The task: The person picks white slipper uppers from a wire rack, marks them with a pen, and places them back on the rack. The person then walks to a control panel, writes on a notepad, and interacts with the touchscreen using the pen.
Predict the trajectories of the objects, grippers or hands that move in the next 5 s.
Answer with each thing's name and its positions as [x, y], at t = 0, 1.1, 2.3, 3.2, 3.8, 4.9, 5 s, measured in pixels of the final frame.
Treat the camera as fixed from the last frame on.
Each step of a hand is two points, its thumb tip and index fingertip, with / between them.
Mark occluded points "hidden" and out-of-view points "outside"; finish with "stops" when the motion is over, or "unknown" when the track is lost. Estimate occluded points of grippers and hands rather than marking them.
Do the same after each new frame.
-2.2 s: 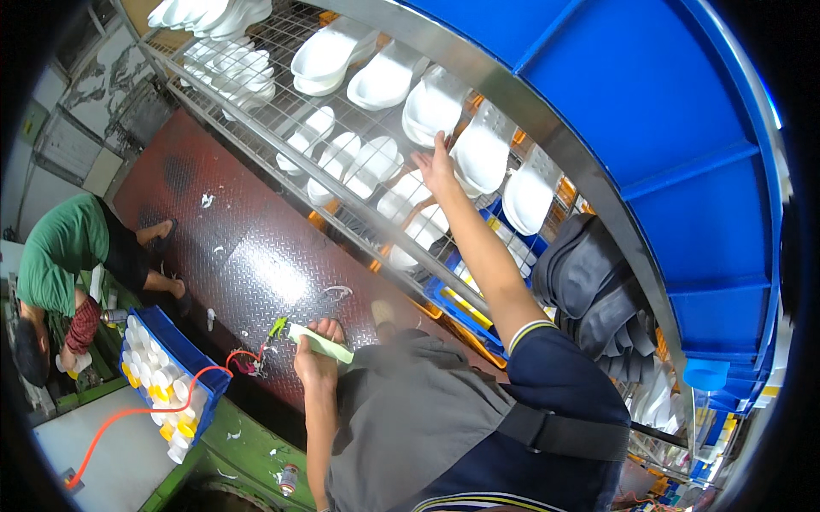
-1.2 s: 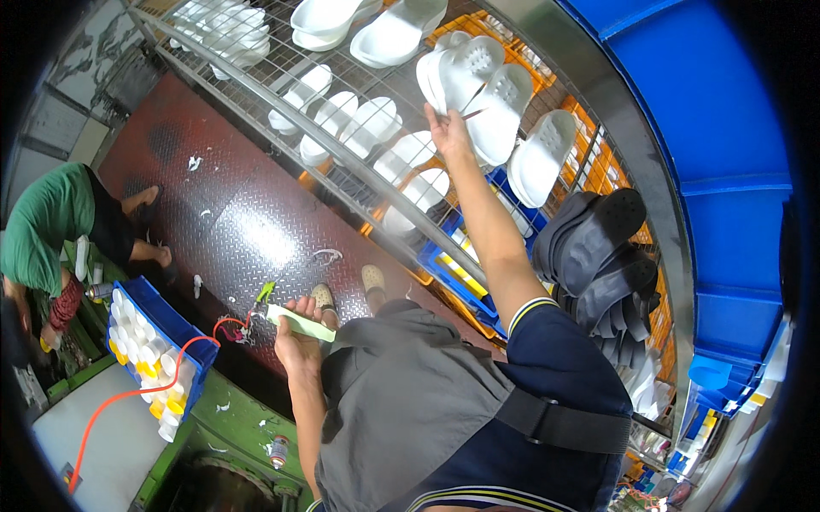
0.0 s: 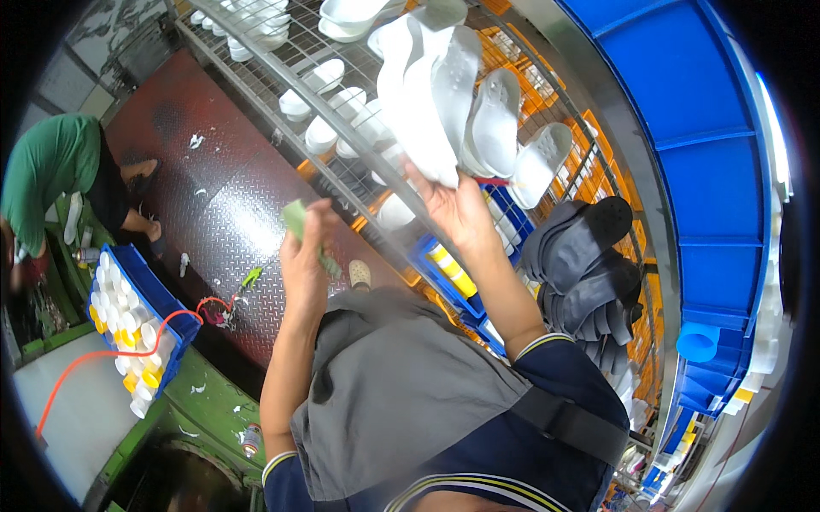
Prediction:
pale green notepad: [307, 234] [260, 233] [281, 234] [322, 247] [300, 275] [258, 272] [260, 273]
red pen: [491, 182] [406, 303] [394, 276] [430, 224] hidden [411, 61] [401, 56]
stack of white slippers: [423, 96] [297, 170] [320, 186] [327, 153] [443, 88] [449, 92] [449, 92]
left hand: [312, 212]/[326, 204] [284, 214]/[304, 203] [294, 211]/[318, 207] [358, 236]/[316, 221] [294, 260]/[304, 249] [249, 257]/[258, 253] [251, 256]/[258, 253]
right hand: [444, 155]/[419, 144] [353, 282]/[361, 237] [355, 234]/[359, 215] [383, 217]/[369, 207] [441, 118]/[442, 124] [410, 62]/[428, 64] [417, 48]/[435, 51]

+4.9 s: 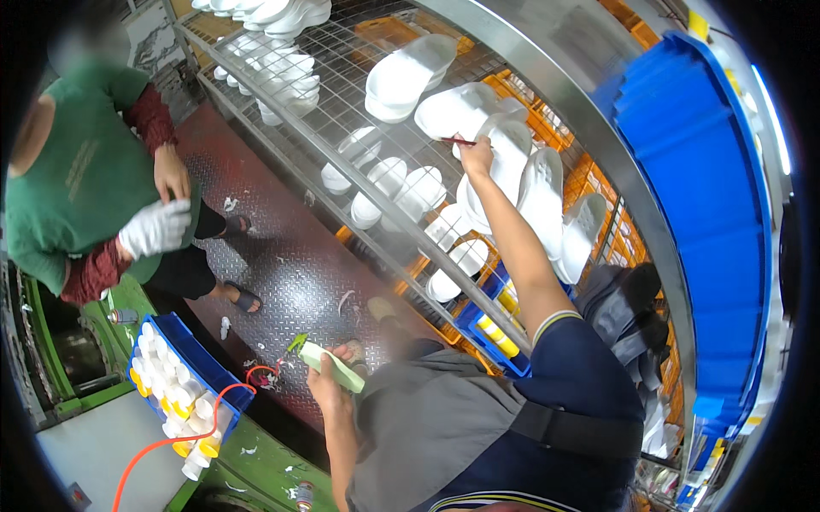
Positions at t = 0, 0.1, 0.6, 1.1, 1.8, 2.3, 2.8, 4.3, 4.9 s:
pale green notepad: [332, 366] [335, 367] [356, 370] [362, 399] [360, 409] [345, 395] [276, 390] [248, 396] [253, 401]
red pen: [457, 141] [448, 137] [410, 122] hidden hidden hidden [433, 365] [477, 372] [479, 362]
single white slipper: [447, 227] [447, 227] [447, 227] [447, 227] [447, 227] [409, 287] [336, 348] [343, 377] [355, 373]
left hand: [322, 353]/[329, 348] [324, 352]/[329, 347] [346, 356]/[350, 352] [352, 387]/[356, 384] [354, 397]/[359, 396] [339, 383]/[340, 378] [275, 378]/[275, 366] [254, 388]/[262, 378] [265, 393]/[267, 378]
right hand: [457, 143]/[474, 144] [461, 124]/[477, 126] [415, 120]/[430, 113] [397, 311]/[397, 306] [440, 253]/[439, 255] [441, 331]/[433, 328] [407, 367]/[399, 353] [439, 369]/[430, 355] [438, 363]/[424, 353]

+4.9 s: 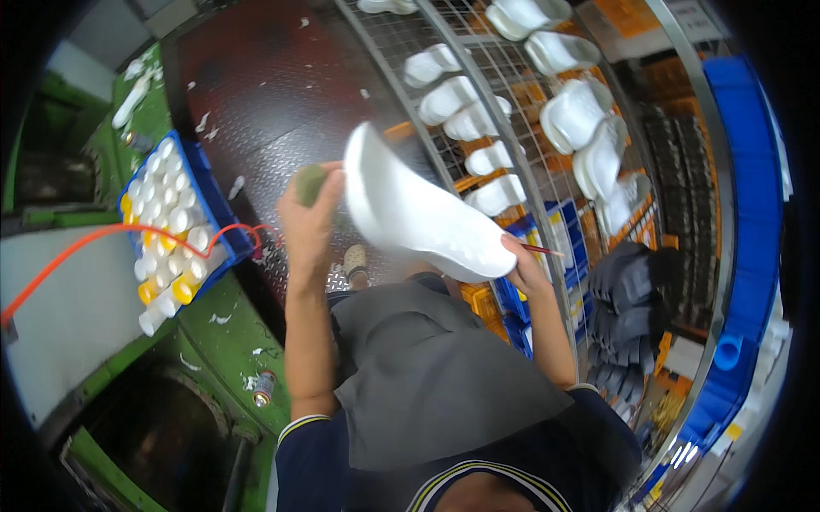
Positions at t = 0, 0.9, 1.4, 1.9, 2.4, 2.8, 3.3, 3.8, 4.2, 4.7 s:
pale green notepad: [310, 186] [348, 311] [361, 292] [341, 289] [282, 332] [308, 233] [374, 234] [438, 235] [483, 259] [571, 200]
red pen: [538, 250] hidden hidden hidden hidden hidden hidden [388, 394] [427, 390] [433, 383]
single white slipper: [423, 211] [499, 157] stops
stack of white slippers: [600, 159] [600, 159] [600, 159] [600, 159] [600, 159] [600, 159] [600, 159] [600, 159] [600, 159] [583, 163]
left hand: [339, 172]/[339, 166] [341, 295]/[347, 296] [355, 278]/[360, 281] [337, 272]/[342, 273] [284, 323]/[285, 325] [317, 236]/[320, 239] [305, 217]/[299, 221] [435, 242]/[430, 241] [478, 265]/[471, 258] [565, 193]/[569, 194]
right hand: [502, 236]/[483, 228] [492, 176]/[489, 181] [488, 172]/[487, 181] [454, 285]/[459, 284] [454, 327]/[454, 326] [446, 324]/[446, 324] [406, 363]/[401, 367] [397, 397]/[393, 394] [432, 385]/[428, 387] [438, 378]/[436, 378]

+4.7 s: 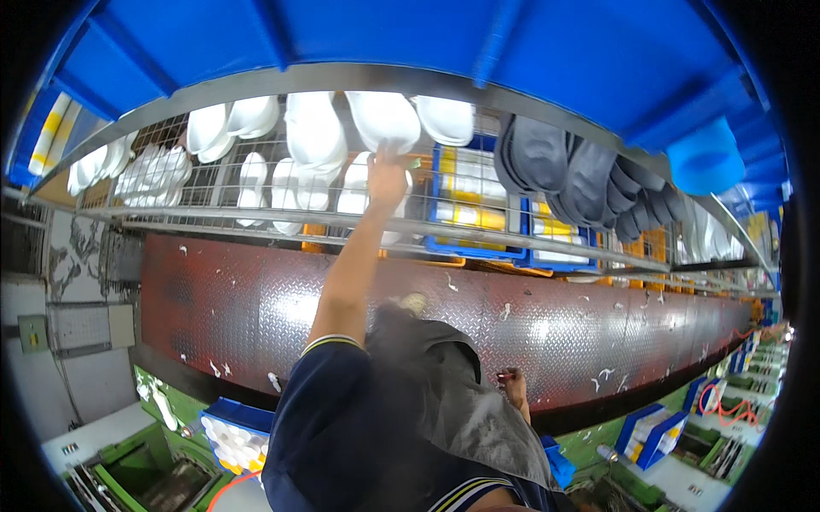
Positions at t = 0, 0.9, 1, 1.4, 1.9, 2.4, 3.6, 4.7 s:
pale green notepad: [409, 164] [513, 294] [526, 300] [563, 342] [649, 334] [693, 348] [746, 326] [758, 307]
red pen: [505, 378] [528, 357] [535, 362] [616, 372] [674, 372] [680, 387] [748, 358] [775, 331]
left hand: [398, 168]/[402, 162] [507, 295]/[506, 282] [522, 304]/[525, 284] [565, 338]/[571, 338] [650, 337]/[656, 334] [692, 351]/[695, 350] [746, 328]/[747, 324] [757, 308]/[758, 305]
right hand: [503, 372]/[504, 370] [531, 357]/[530, 340] [545, 359]/[545, 340] [617, 377]/[621, 362] [673, 377]/[676, 372] [683, 382]/[681, 385] [750, 354]/[749, 353] [776, 332]/[777, 332]

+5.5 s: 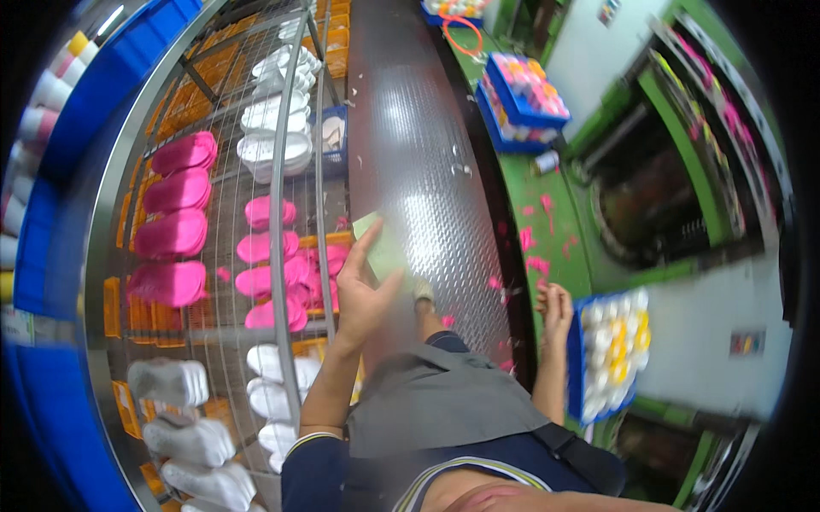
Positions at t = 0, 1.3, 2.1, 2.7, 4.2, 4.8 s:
pale green notepad: [381, 252] outside outside outside outside outside
red pen: [543, 292] outside outside outside outside outside
left hand: [397, 273]/[375, 221] outside outside outside outside outside
right hand: [553, 288]/[549, 283] outside outside outside outside outside

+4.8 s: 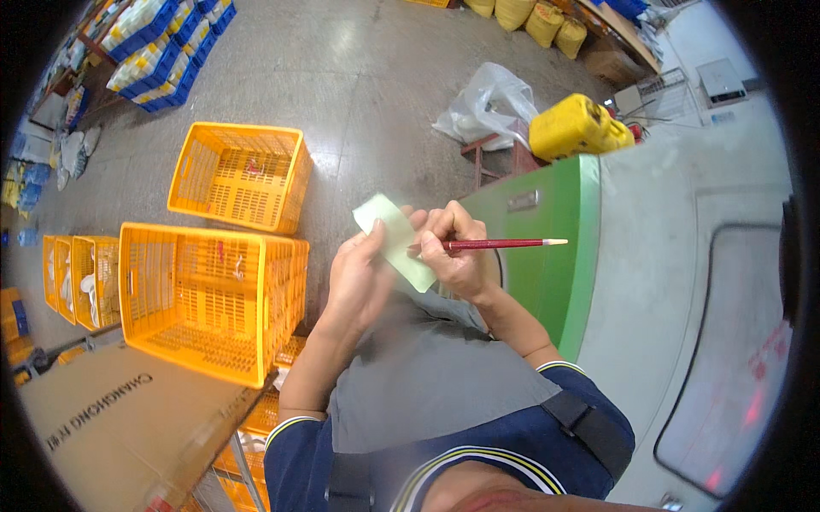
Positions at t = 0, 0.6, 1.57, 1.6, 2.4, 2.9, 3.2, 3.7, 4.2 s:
pale green notepad: [395, 241] [351, 17] outside outside outside outside outside outside outside
red pen: [493, 243] [447, 58] outside outside hidden hidden hidden outside hidden
left hand: [376, 216]/[407, 210] [348, 7]/[356, 15] outside outside outside outside outside outside outside
right hand: [424, 234]/[439, 241] [427, 54]/[428, 57] outside outside unknown

